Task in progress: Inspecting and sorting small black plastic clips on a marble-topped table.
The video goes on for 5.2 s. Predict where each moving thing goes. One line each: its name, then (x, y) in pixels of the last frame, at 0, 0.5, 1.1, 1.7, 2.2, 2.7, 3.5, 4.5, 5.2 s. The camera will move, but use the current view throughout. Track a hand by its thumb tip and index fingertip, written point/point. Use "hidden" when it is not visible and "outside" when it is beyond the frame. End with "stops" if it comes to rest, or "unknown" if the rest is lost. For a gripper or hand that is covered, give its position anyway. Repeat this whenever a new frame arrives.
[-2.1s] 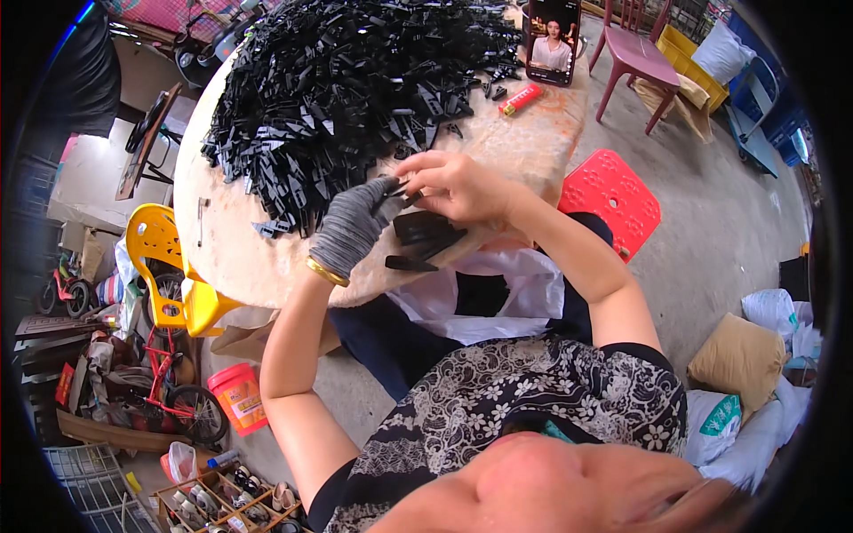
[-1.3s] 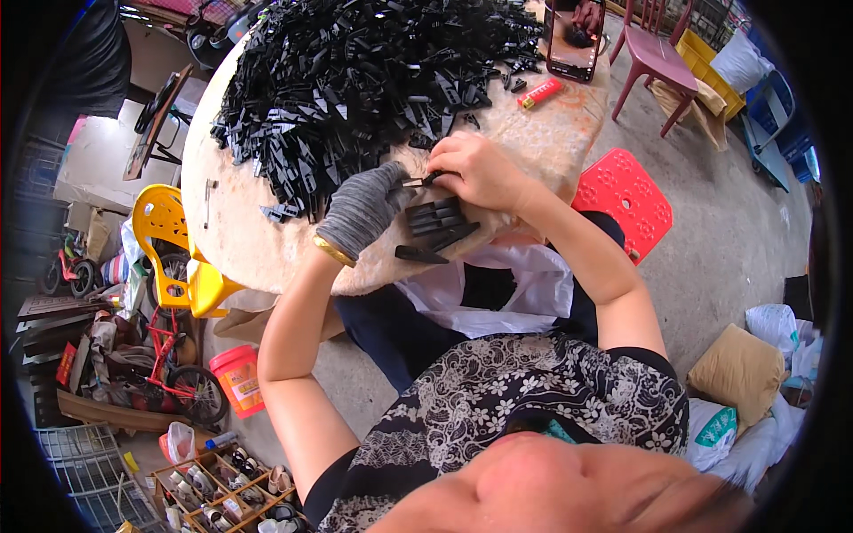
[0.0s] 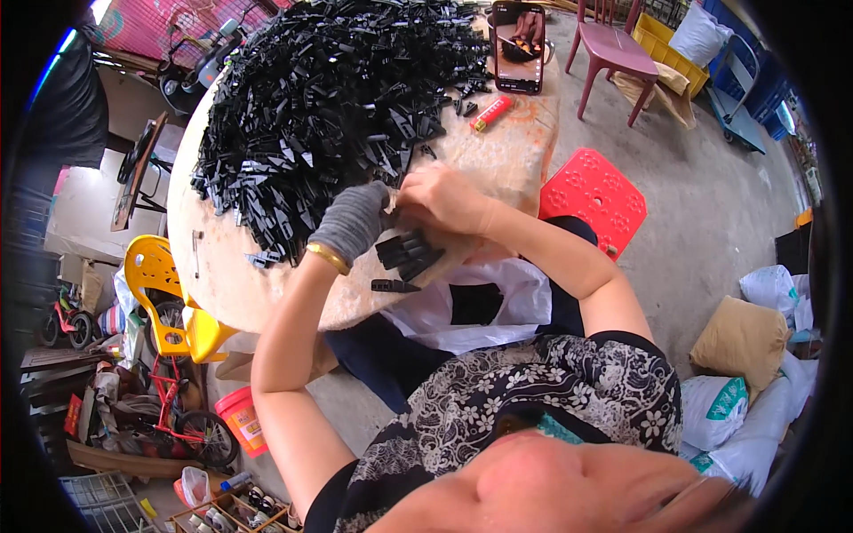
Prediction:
black plastic clip: (393, 211) (400, 210) (417, 221) hidden hidden hidden hidden hidden hidden
black plastic clip: hidden hidden hidden (414, 156) (417, 150) (430, 179) (422, 195) (414, 202) (416, 199)
left hand: (391, 219)/(385, 195) (400, 229)/(395, 185) (386, 199)/(376, 165) (401, 181)/(394, 171) (408, 159)/(396, 151) (372, 210)/(388, 203) (380, 217)/(373, 204) (401, 215)/(396, 204) (407, 208)/(397, 201)
right hand: (409, 212)/(405, 205) (407, 222)/(400, 207) (406, 241)/(407, 221) (428, 154)/(421, 146) (427, 160)/(420, 153) (431, 177)/(419, 176) (429, 204)/(414, 195) stops

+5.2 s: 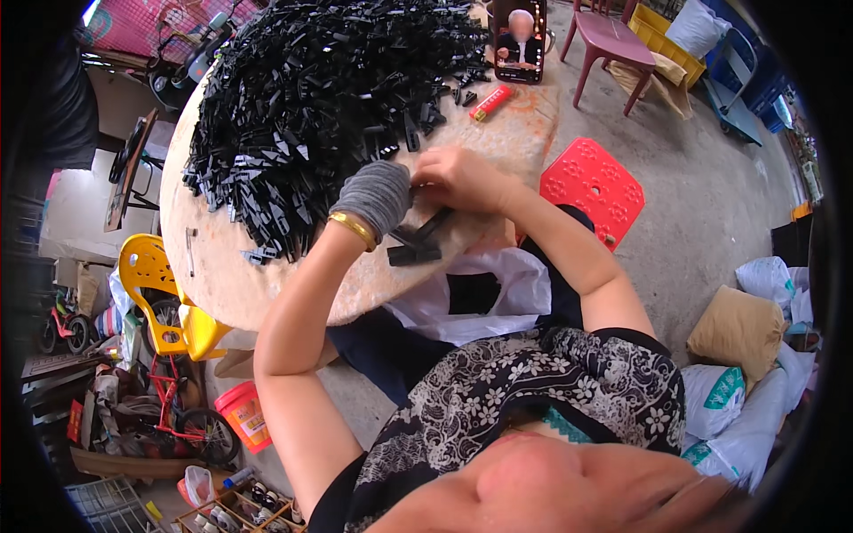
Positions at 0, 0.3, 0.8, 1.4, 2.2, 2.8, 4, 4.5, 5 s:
black plastic clip: (414, 189) (415, 191) (421, 200) (419, 213) (419, 213) hidden hidden hidden hidden
black plastic clip: hidden hidden hidden hidden (388, 201) (382, 209) (384, 203) (377, 204) (382, 221)
left hand: (405, 199)/(395, 192) (409, 200)/(401, 181) (428, 224)/(420, 166) (379, 152)/(385, 134) (362, 174)/(358, 156) (372, 223)/(367, 208) (381, 212)/(369, 203) (379, 215)/(371, 168) (383, 229)/(382, 204)
right hand: (424, 196)/(419, 187) (429, 196)/(418, 188) (424, 207)/(412, 192) (396, 182)/(391, 168) (400, 204)/(392, 199) (405, 200)/(393, 196) (395, 207)/(388, 198) (388, 213)/(377, 200) (395, 209)/(393, 201)

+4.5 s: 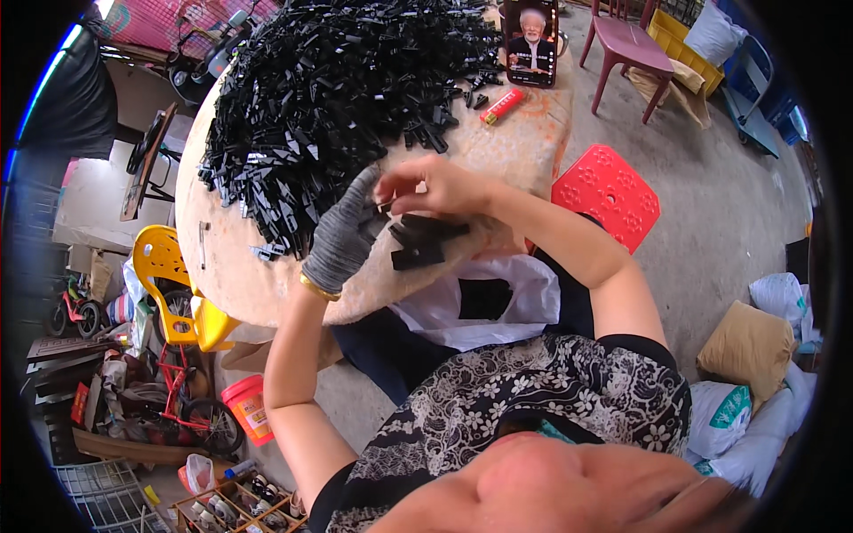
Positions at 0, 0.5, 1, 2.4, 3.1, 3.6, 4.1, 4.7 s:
black plastic clip: (384, 207) (389, 223) hidden hidden hidden hidden hidden hidden
black plastic clip: hidden hidden (406, 179) (400, 195) (400, 197) (402, 199) (400, 199) hidden
left hand: (387, 217)/(379, 170) (390, 232)/(390, 207) (373, 148)/(377, 132) (378, 218)/(377, 192) (386, 208)/(383, 201) (392, 203)/(389, 195) (394, 205)/(391, 185) (409, 226)/(417, 199)
right hand: (394, 215)/(384, 202) (403, 212)/(402, 204) (415, 185)/(409, 177) (416, 189)/(392, 175) (412, 195)/(397, 180) (407, 208)/(399, 196) (409, 203)/(399, 189) (427, 140)/(432, 123)

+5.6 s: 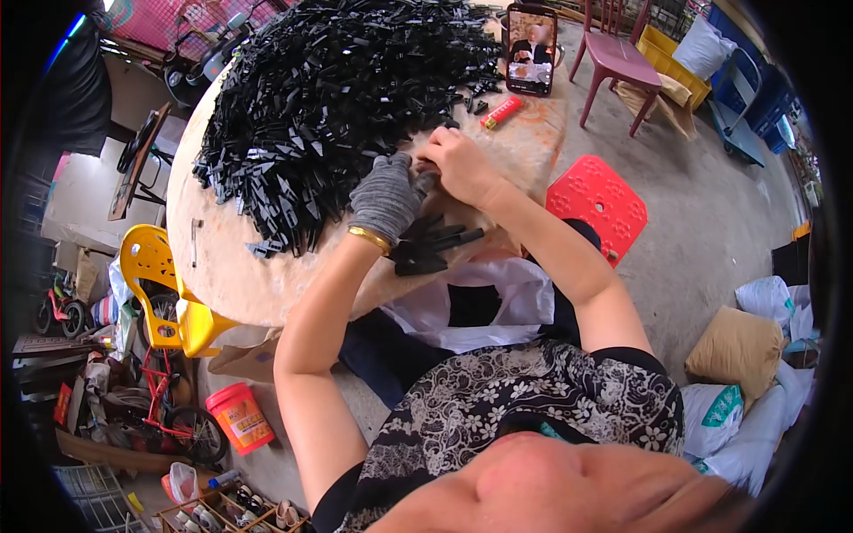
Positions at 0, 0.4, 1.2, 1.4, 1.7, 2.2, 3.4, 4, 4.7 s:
black plastic clip: (424, 165) (411, 175) (397, 206) (397, 205) (397, 207) (402, 202) hidden hidden hidden
black plastic clip: hidden hidden hidden hidden hidden hidden hidden (384, 177) (387, 209)
left hand: (423, 179)/(405, 165) (381, 194)/(377, 171) (392, 219)/(387, 207) (394, 217)/(385, 204) (394, 218)/(384, 209) (399, 210)/(387, 203) (317, 216)/(313, 205) (324, 188)/(310, 181) (333, 161)/(330, 150)
right hand: (432, 164)/(422, 159) (419, 180)/(412, 173) (416, 205)/(405, 197) (417, 205)/(405, 198) (414, 205)/(403, 197) (410, 209)/(406, 201) (414, 232)/(410, 225) (391, 186)/(384, 175) (395, 213)/(384, 206)

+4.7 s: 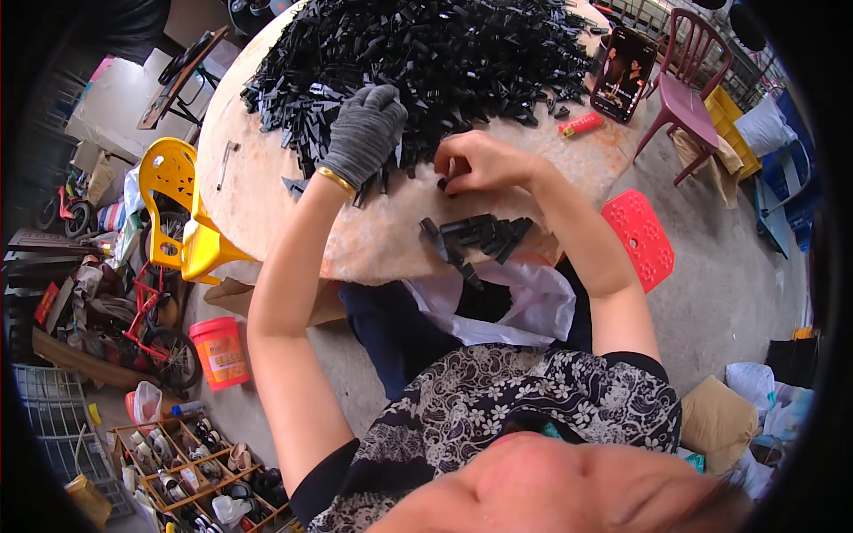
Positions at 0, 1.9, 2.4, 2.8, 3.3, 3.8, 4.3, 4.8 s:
black plastic clip: (444, 181) (430, 190) (433, 182) (426, 185) (462, 181) hidden hidden hidden
black plastic clip: hidden hidden hidden hidden hidden (444, 144) (436, 168) (435, 190)
left hand: (401, 119)/(401, 107) (421, 194)/(408, 187) (425, 198)/(416, 182) (423, 195)/(412, 179) (451, 208)/(463, 160) (356, 167)/(375, 148) (377, 162)/(370, 145) (416, 206)/(410, 189)
right hand: (451, 188)/(441, 177) (441, 194)/(439, 184) (435, 195)/(433, 185) (436, 196)/(428, 182) (453, 207)/(438, 193) (456, 150)/(443, 136) (445, 177)/(431, 163) (453, 187)/(452, 178)

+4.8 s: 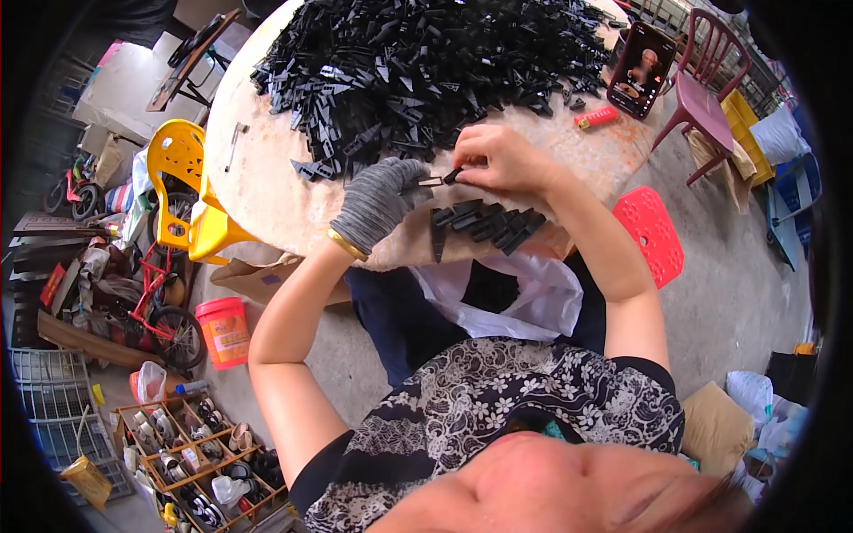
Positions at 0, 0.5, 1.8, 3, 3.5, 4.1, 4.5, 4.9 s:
left hand: (426, 192)/(421, 175) (434, 192)/(429, 175) (455, 185)/(453, 135) (423, 176)/(421, 156) (428, 190)/(424, 176) (436, 180)/(425, 171) (441, 174)/(429, 166) (441, 180)/(431, 161)
right hand: (466, 175)/(464, 166) (462, 177)/(462, 170) (461, 180)/(449, 166) (460, 168)/(451, 160) (459, 174)/(453, 168) (449, 177)/(444, 168) (458, 177)/(458, 166) (453, 176)/(458, 168)

